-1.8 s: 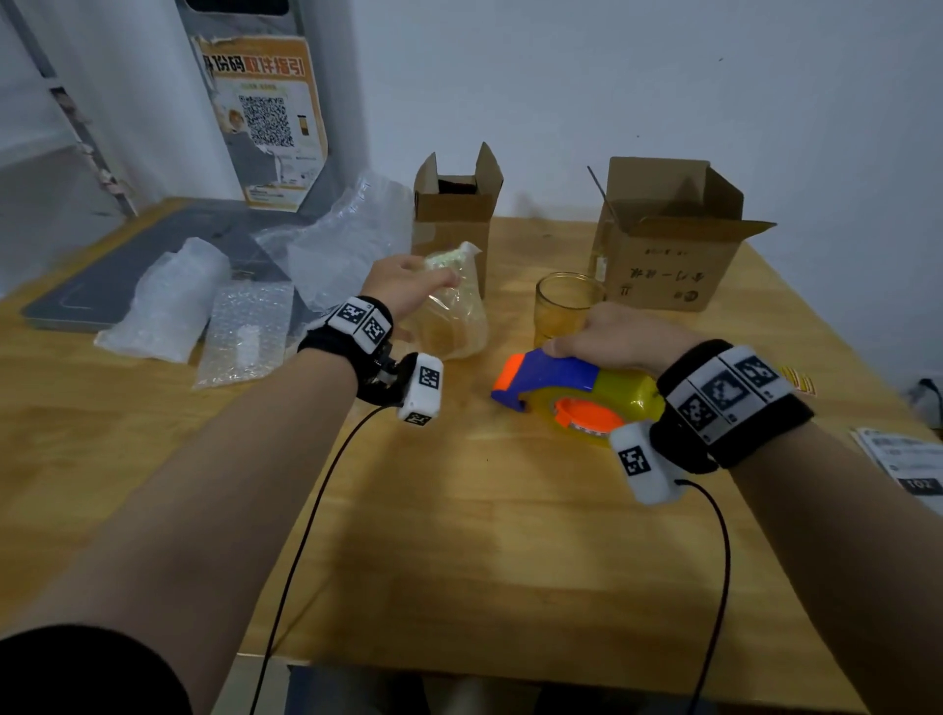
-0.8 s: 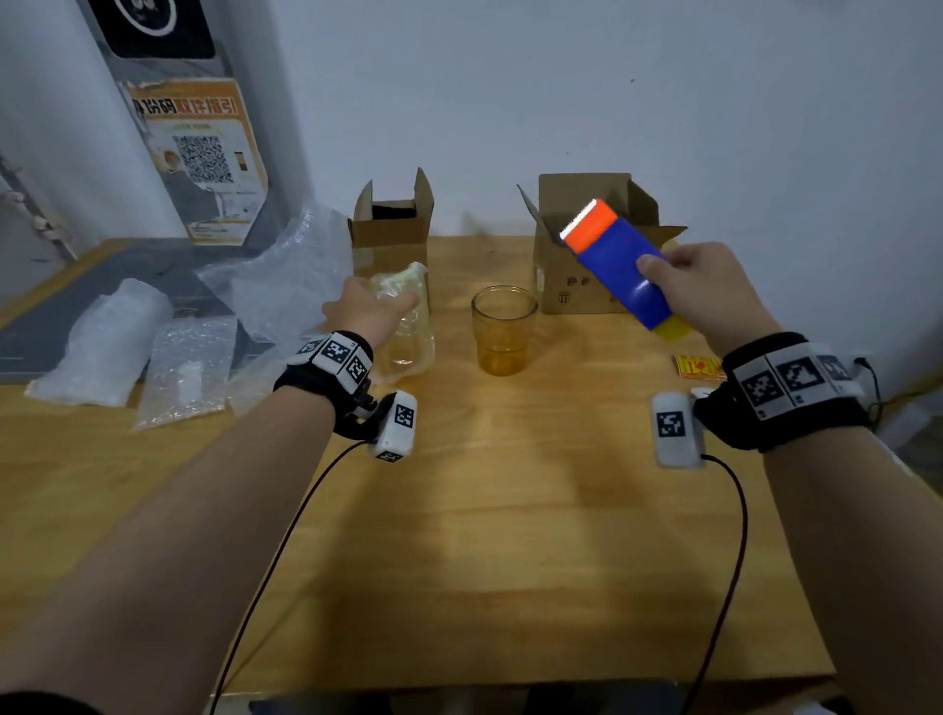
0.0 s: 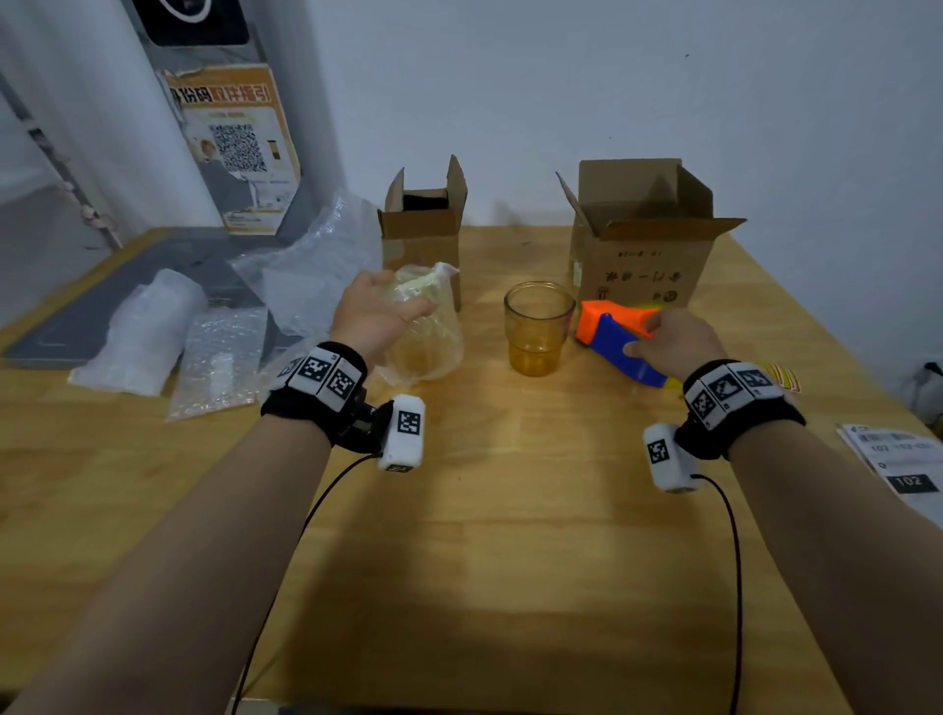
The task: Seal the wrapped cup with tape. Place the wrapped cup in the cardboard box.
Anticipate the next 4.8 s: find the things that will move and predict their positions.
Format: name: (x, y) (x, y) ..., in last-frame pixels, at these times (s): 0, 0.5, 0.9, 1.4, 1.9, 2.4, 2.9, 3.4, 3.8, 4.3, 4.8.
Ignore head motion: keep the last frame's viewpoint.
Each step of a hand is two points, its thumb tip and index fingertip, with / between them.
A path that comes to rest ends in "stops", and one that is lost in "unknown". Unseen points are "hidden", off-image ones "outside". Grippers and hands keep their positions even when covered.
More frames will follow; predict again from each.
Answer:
blue and orange tape dispenser: (626, 341) (647, 343) stops
plastic-wrapped cup: (421, 324) (438, 345) (451, 379) (448, 382) (447, 217) (477, 134) (477, 103) (478, 59) (459, 70) (483, 242) (493, 255)
narrow cardboard box with stickers: (423, 236) (423, 236) (423, 236) (423, 236) (423, 236) (414, 232) (425, 231) (371, 242) (354, 416) (423, 477) (450, 429)
left hand: (430, 302)/(393, 277) (448, 324)/(422, 287) (451, 355)/(447, 317) (447, 365)/(432, 327) (393, 164)/(416, 191) (419, 191)/(390, 200) (379, 218)/(385, 215) (340, 264)/(352, 241) (420, 364)/(418, 354) (428, 302)/(441, 382) (393, 358)/(393, 352)
right hand: (625, 343)/(649, 344) (547, 251)/(553, 244) (427, 376)/(466, 307) (434, 409)/(447, 355) (443, 247)/(487, 212) (467, 130)/(495, 149) (470, 99)/(490, 127) (487, 61)/(486, 92) (439, 60)/(488, 109) (475, 263)/(552, 213) (478, 304)/(556, 235)

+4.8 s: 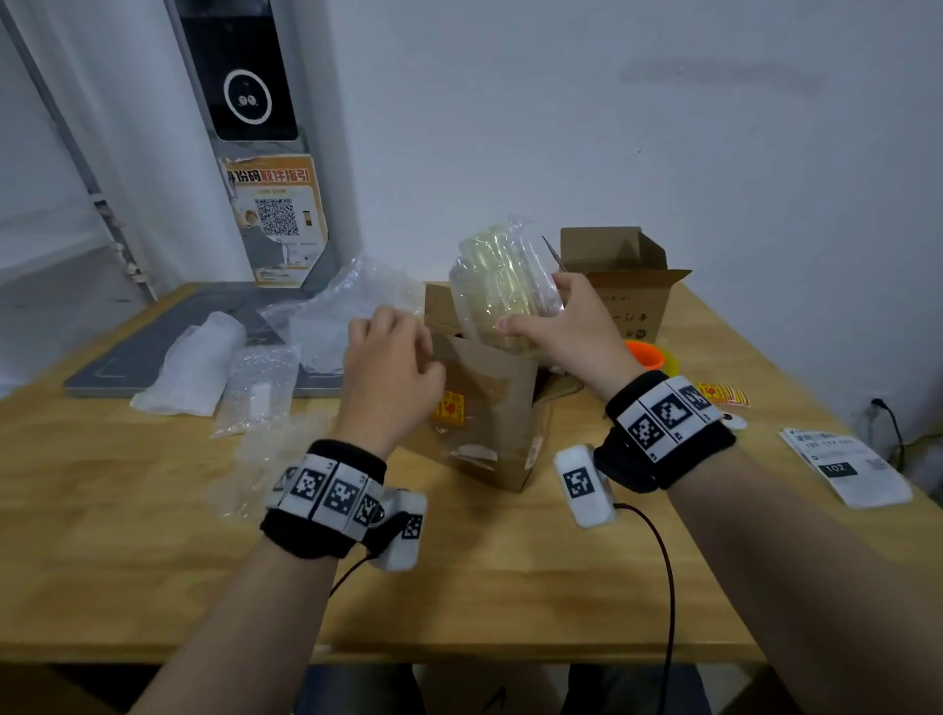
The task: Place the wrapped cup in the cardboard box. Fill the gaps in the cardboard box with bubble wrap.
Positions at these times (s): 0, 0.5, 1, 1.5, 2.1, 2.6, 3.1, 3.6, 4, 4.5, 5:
plastic-wrapped cup: (504, 289) (503, 316) (475, 338) (474, 364) (469, 382) (467, 364) stops
narrow cardboard box with stickers: (483, 401) (471, 413) (460, 415) (470, 414) (471, 413) (471, 401) (455, 387) stops
crumpled clear bubble wrap: (262, 461) (262, 461) (262, 461) (262, 461) (262, 461) (262, 461) (268, 459) (323, 405) (401, 304) (437, 270) (412, 343)
left hand: (432, 362)/(435, 356) (440, 380)/(460, 383) (428, 380)/(371, 325) (446, 380)/(372, 340) (444, 379)/(371, 343) (436, 384)/(374, 343) (319, 439)/(294, 410) (314, 358)/(316, 374) (434, 246)/(430, 232) (404, 322)/(416, 336) (398, 339)/(400, 331)
right hand: (497, 321)/(549, 276) (497, 343)/(546, 287) (488, 387)/(505, 299) (498, 374)/(492, 326) (470, 421)/(496, 418) (486, 437)/(492, 393) (454, 398)/(447, 363) (457, 359)/(457, 358) (440, 293)/(434, 255) (500, 272)/(495, 250) (418, 346)/(422, 347)

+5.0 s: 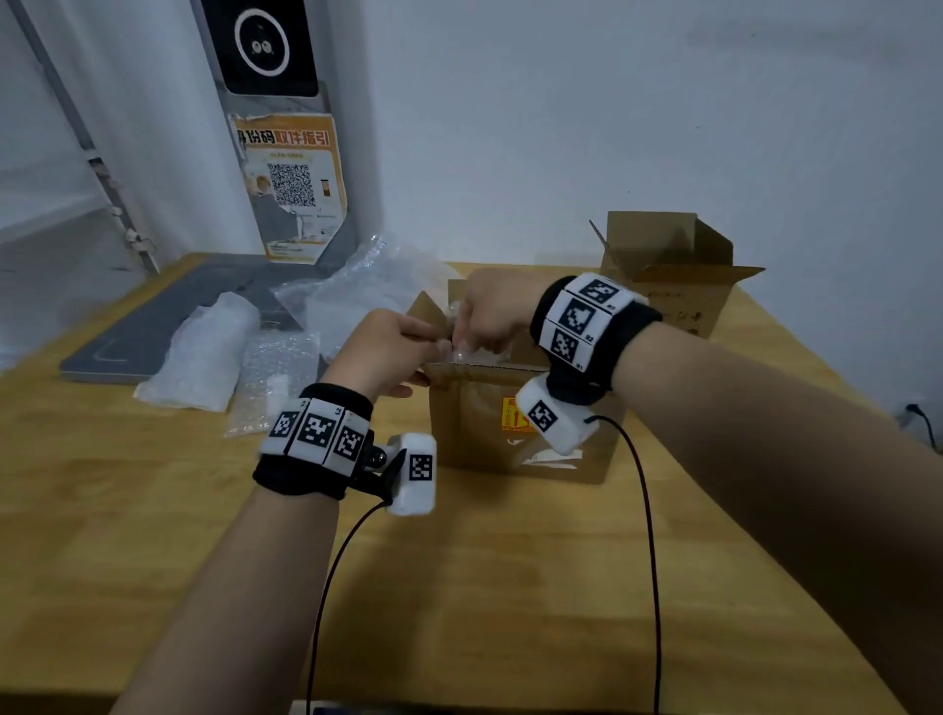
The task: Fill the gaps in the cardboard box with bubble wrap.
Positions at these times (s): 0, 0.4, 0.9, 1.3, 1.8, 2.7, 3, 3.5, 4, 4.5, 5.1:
narrow cardboard box with stickers: (516, 401) (516, 401) (522, 390) (522, 390) (522, 390) (522, 390) (522, 390) (522, 390) (522, 390) (531, 385) (522, 387)
small flat bubble wrap pouch: (274, 380) (274, 380) (270, 381) (293, 369) (549, 237) (551, 393) (560, 396) (572, 387) (578, 393) (586, 392) (586, 392)
left hand: (444, 341)/(444, 331) (434, 333)/(450, 329) (354, 368)/(354, 380) (344, 398)/(330, 397) (492, 247)/(500, 227) (543, 381)/(506, 406) (537, 407)/(510, 404) (532, 403)/(516, 374) (537, 406)/(523, 402) (541, 407)/(536, 363) (534, 403)/(489, 365)
right hand: (465, 349)/(468, 349) (459, 367)/(462, 376) (449, 299)/(460, 323) (469, 290)/(478, 316) (540, 259)/(573, 101) (537, 386)/(550, 407) (553, 418)/(546, 391) (565, 378)/(562, 377) (557, 369)/(592, 409) (625, 312)/(646, 280) (609, 367)/(599, 339)

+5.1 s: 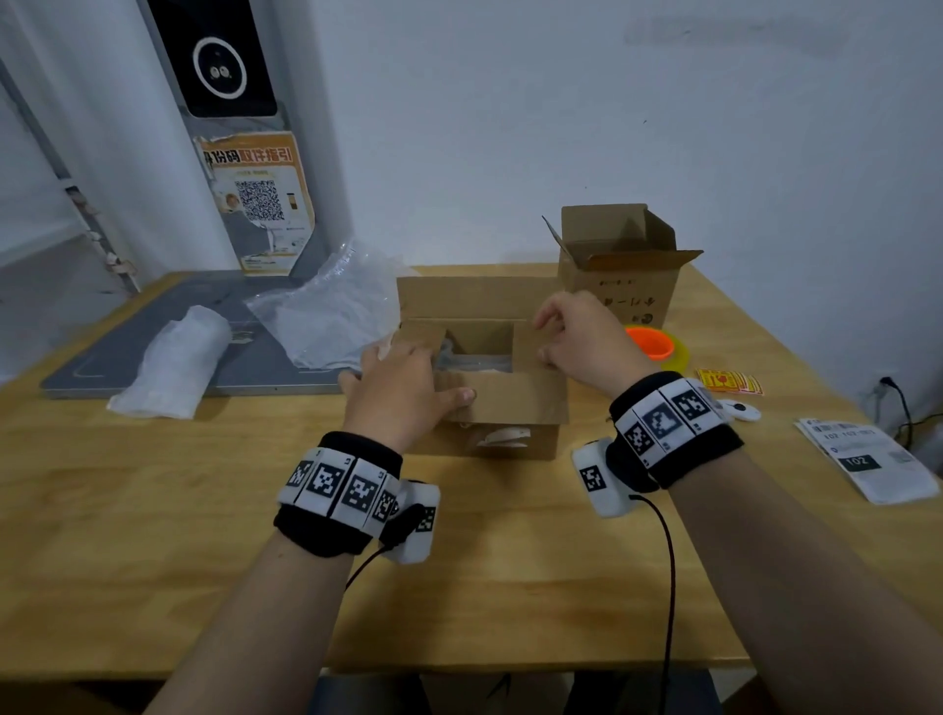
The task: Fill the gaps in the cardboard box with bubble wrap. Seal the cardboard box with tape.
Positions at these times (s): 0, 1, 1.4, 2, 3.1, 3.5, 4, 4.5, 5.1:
blue and orange tape dispenser: (650, 348) (650, 348) (650, 348) (650, 348) (650, 348) (626, 349) (635, 336) (543, 264) (511, 283)
narrow cardboard box with stickers: (482, 377) (417, 405) (371, 405) (451, 396) (480, 382) (480, 376) (484, 374) (487, 384) (484, 386)
left hand: (473, 386)/(434, 355) (375, 368)/(362, 382) (423, 414)/(362, 361) (410, 402)/(422, 334) (506, 369)/(486, 339) (529, 339)/(508, 362) (516, 329)/(503, 356) (482, 335)/(483, 319) (475, 320)/(479, 321)
right hand: (545, 350)/(534, 324) (428, 386)/(439, 385) (435, 348)/(422, 350) (490, 344)/(527, 298) (516, 344)/(513, 335) (627, 371)/(647, 356) (623, 345)/(642, 358) (569, 224)/(553, 253) (516, 315)/(546, 269)

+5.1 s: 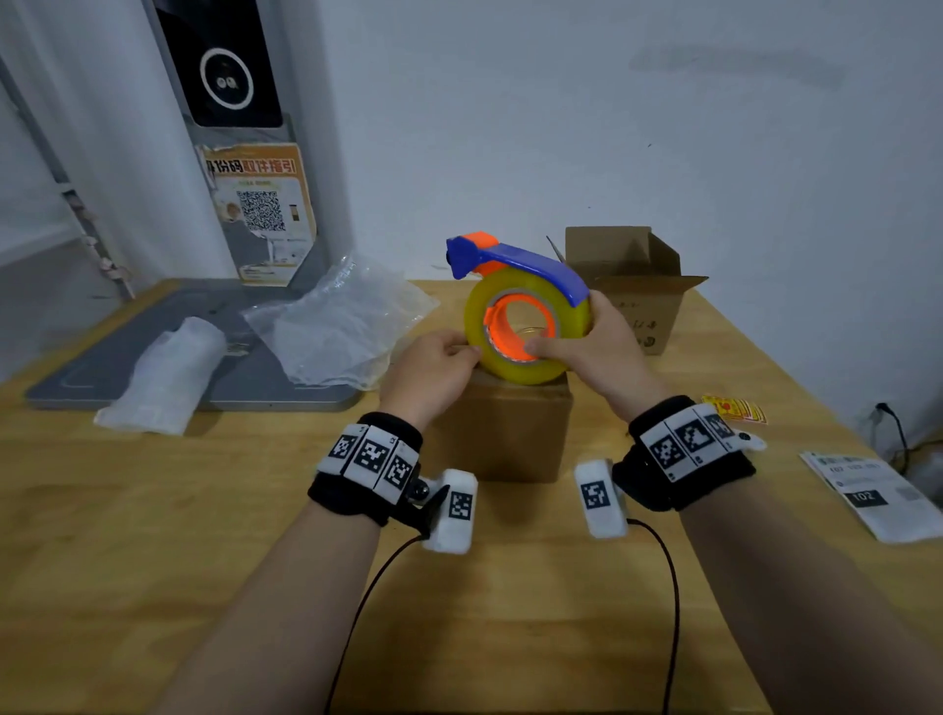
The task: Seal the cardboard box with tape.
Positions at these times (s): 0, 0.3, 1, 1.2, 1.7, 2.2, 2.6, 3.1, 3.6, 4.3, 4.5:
blue and orange tape dispenser: (520, 311) (517, 316) (512, 316) (512, 317) (516, 294) (608, 289) (633, 292) (628, 322) (609, 353) stops
left hand: (480, 344)/(483, 344) (417, 292)/(445, 318) (429, 304)/(438, 314) (425, 304)/(434, 312) (373, 311)/(379, 320) (343, 316)/(348, 328) (362, 316)/(369, 332) (369, 334)/(384, 354) (364, 336)/(373, 342) (357, 340)/(373, 357) (355, 329)/(370, 346)
right hand: (522, 340)/(553, 294) (543, 324)/(543, 293) (532, 323)/(534, 249) (525, 327)/(530, 255) (555, 297)/(525, 227) (648, 291)/(620, 222) (674, 297)/(656, 226) (663, 324)/(645, 258) (643, 354)/(625, 293) stops

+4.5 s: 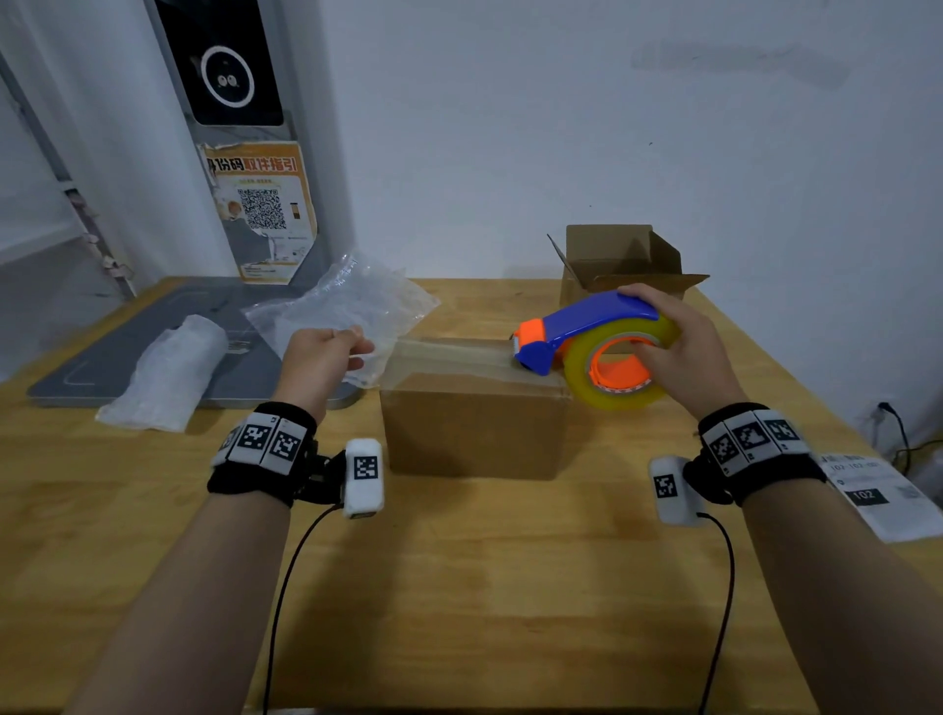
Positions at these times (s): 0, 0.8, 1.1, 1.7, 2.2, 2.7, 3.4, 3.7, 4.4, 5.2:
blue and orange tape dispenser: (604, 349) (603, 350) (605, 351) (588, 358) (588, 352) (589, 346) (643, 361) (636, 378) (619, 388) (659, 406)
narrow cardboard box with stickers: (474, 408) (474, 408) (478, 409) (464, 399) (460, 399) (467, 400) (453, 385) stops
left hand: (356, 326)/(370, 343) (387, 375)/(360, 389) (435, 356)/(424, 366) (424, 338)/(428, 328) (540, 385)/(482, 348) (551, 383)/(484, 346) (515, 367)/(465, 330) (515, 369)/(484, 334) (508, 371)/(520, 349) (512, 376)/(521, 352)
right hand: (640, 349)/(621, 291) (639, 352)/(622, 293) (640, 354)/(622, 295) (622, 366)/(606, 298) (617, 357)/(604, 292) (610, 350)/(606, 280) (682, 373)/(668, 299) (671, 389)/(661, 318) (652, 395)/(639, 331) (689, 417)/(684, 350)

